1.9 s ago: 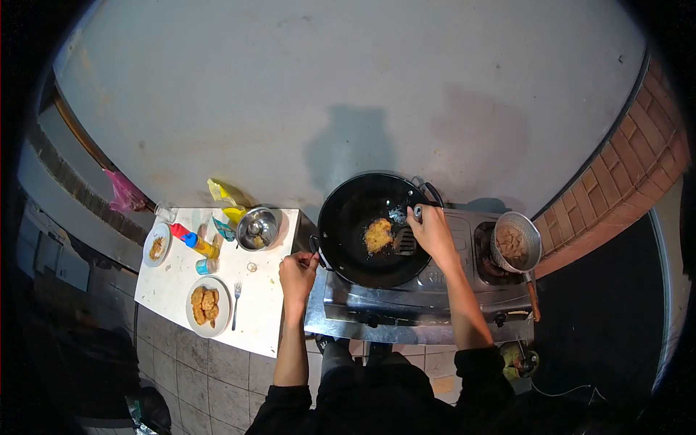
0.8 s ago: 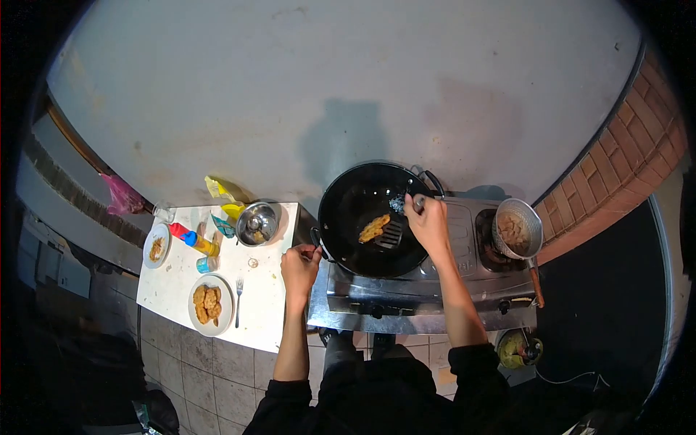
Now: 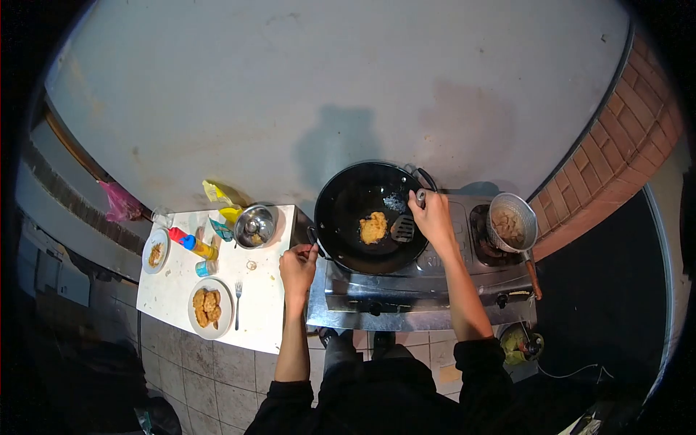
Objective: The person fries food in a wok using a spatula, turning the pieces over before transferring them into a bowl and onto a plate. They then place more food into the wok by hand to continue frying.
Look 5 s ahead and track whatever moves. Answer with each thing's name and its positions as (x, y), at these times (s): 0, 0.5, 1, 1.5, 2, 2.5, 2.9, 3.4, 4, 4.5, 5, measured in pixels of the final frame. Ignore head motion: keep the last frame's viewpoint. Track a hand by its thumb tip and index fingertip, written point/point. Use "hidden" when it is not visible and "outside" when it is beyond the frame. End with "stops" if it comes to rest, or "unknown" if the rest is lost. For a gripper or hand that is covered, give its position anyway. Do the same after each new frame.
slotted metal spatula: (412, 215) (407, 223) (408, 224) (399, 224) (395, 225) (378, 246) (375, 259) (373, 264) (375, 261) (378, 249) (386, 242)
golden battered fried piece: (373, 227) (370, 227) (372, 231) (362, 232) (352, 228) (346, 239) (349, 241) (351, 240) (351, 240) (353, 240) (358, 241)
left hand: (316, 246)/(310, 250) (383, 319)/(369, 326) (378, 312)/(369, 318) (378, 312)/(368, 314) (298, 253)/(296, 261) (311, 243)/(307, 245) stops
right hand: (412, 193)/(421, 205) (406, 207)/(416, 216) (411, 206)/(419, 218) (403, 208)/(410, 219) (405, 213)/(403, 223) (385, 245)/(386, 248) (378, 271)/(379, 269) (372, 285)/(373, 280) (373, 283)/(375, 276) (382, 256)/(385, 254) (391, 240)/(391, 241)

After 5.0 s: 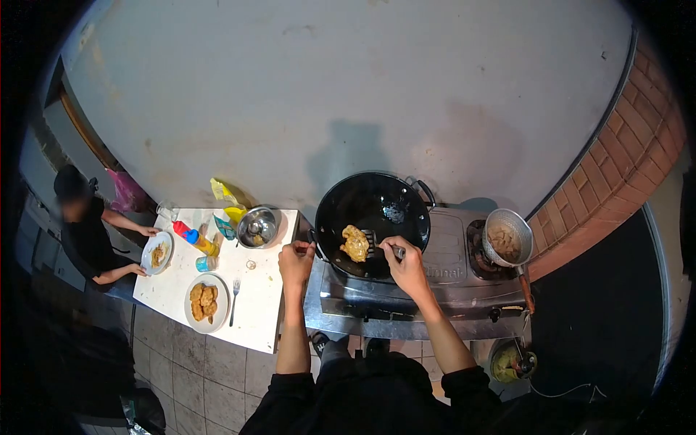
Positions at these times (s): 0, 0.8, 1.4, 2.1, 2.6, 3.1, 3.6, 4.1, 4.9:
slotted metal spatula: (382, 247) (386, 219) (359, 216) (354, 223) (353, 224) (343, 221) (344, 218) (351, 215) (346, 222)
golden battered fried piece: (355, 244) (368, 242) (357, 244) (356, 245) stops
right hand: (386, 245)/(387, 246) (381, 194)/(387, 204) (345, 203)/(356, 207) (338, 216)/(347, 211) (336, 219)/(345, 214) (329, 215)/(335, 205) (329, 209)/(337, 205) (337, 204)/(345, 204) (330, 216)/(342, 213)

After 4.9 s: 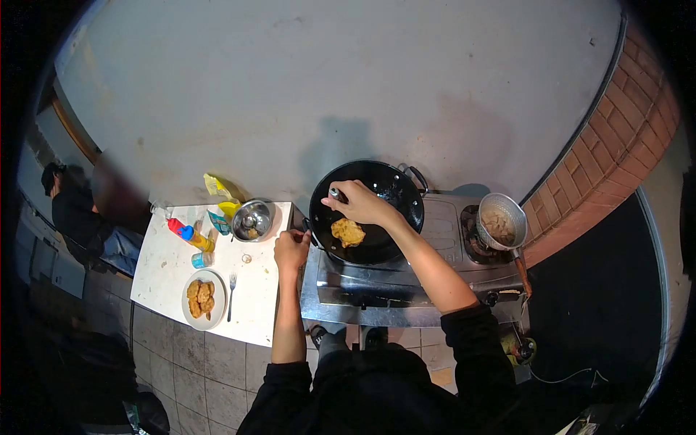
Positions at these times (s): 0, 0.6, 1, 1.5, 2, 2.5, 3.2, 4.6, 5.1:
slotted metal spatula: (340, 208) (362, 205) (394, 205) (397, 212) (393, 201) (270, 188) (241, 204) (238, 203) (245, 197)
golden battered fried piece: (347, 232) (351, 233) (363, 230) (360, 229) (358, 206) (263, 201) (252, 222) stops
left hand: (309, 232)/(302, 238) (309, 233)/(302, 237) (309, 228)/(303, 239) (302, 232)/(302, 238) (307, 241)/(306, 242) (280, 258)/(282, 261) (277, 282)/(281, 282) (269, 284)/(274, 284) (271, 286)/(275, 283)
right hand: (324, 202)/(336, 199) (356, 186)/(362, 194) (403, 184)/(401, 195) (423, 186)/(416, 196) (432, 175)/(419, 187) (289, 163)/(285, 176) (239, 194)/(246, 195) (237, 197)/(239, 195) (249, 194)/(250, 193)

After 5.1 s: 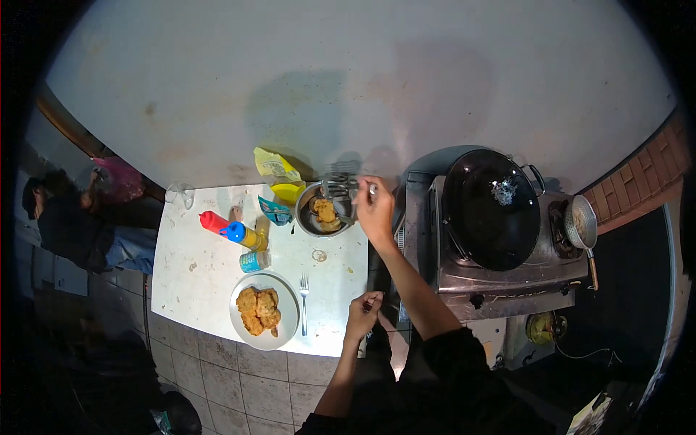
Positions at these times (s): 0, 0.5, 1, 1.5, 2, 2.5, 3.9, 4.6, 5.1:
slotted metal spatula: (351, 188) (449, 223) (570, 266) (554, 231) (557, 217) (548, 215) (542, 244) (532, 250) (535, 251)
left hand: (380, 298)/(382, 292) (400, 293)/(403, 289) (445, 264)/(443, 266) (468, 249)/(455, 250) (459, 246)/(449, 243) (459, 246)/(446, 239) stops
right hand: (358, 184)/(357, 182) (492, 245)/(484, 243) (587, 300)/(577, 293) (565, 243)/(561, 238) (558, 215)/(558, 211) (552, 202)/(552, 203) (556, 262)/(557, 250) (546, 266)/(550, 255) (548, 270)/(556, 256)

